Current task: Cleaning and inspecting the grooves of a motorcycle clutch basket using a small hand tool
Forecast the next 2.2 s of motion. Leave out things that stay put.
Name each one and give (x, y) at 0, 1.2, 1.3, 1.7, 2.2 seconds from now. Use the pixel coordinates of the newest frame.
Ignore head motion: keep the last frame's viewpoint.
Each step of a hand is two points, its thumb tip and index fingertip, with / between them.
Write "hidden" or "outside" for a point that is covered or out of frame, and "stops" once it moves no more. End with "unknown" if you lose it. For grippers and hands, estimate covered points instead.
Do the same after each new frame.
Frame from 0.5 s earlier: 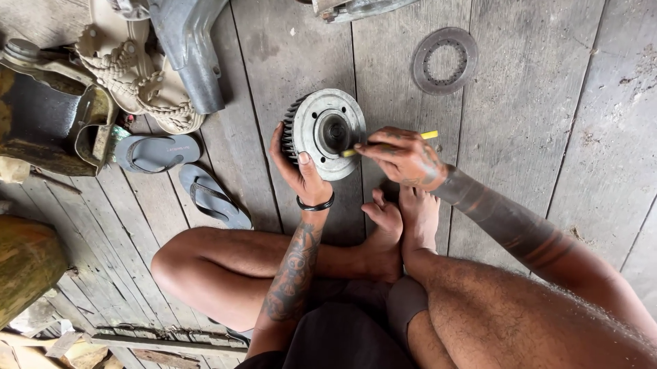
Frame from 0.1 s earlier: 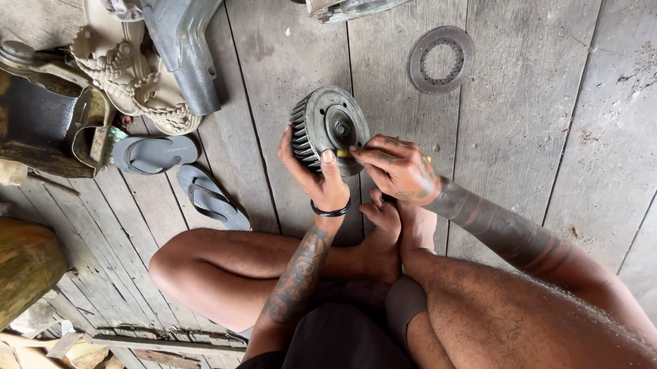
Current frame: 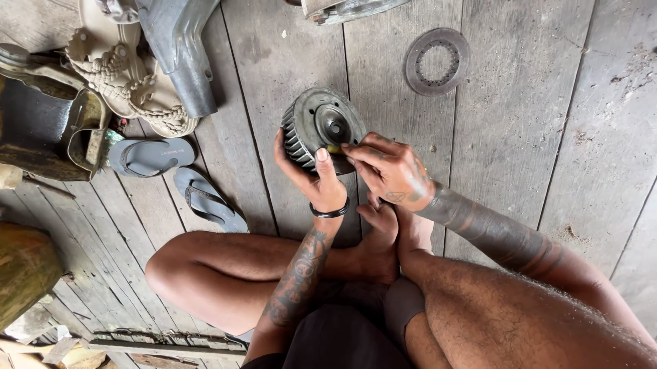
thin yellow hand tool: (374, 154) (396, 136) (390, 138) (382, 149) (404, 139)
left hand: (325, 150)/(283, 130) (322, 133)/(278, 120) (323, 135)/(280, 120) (334, 137)/(286, 120) (308, 129)/(272, 112)
right hand: (353, 155)/(347, 159) (374, 138)/(366, 137) (369, 142)/(362, 141) (361, 147)/(354, 148) (380, 139)/(376, 133)

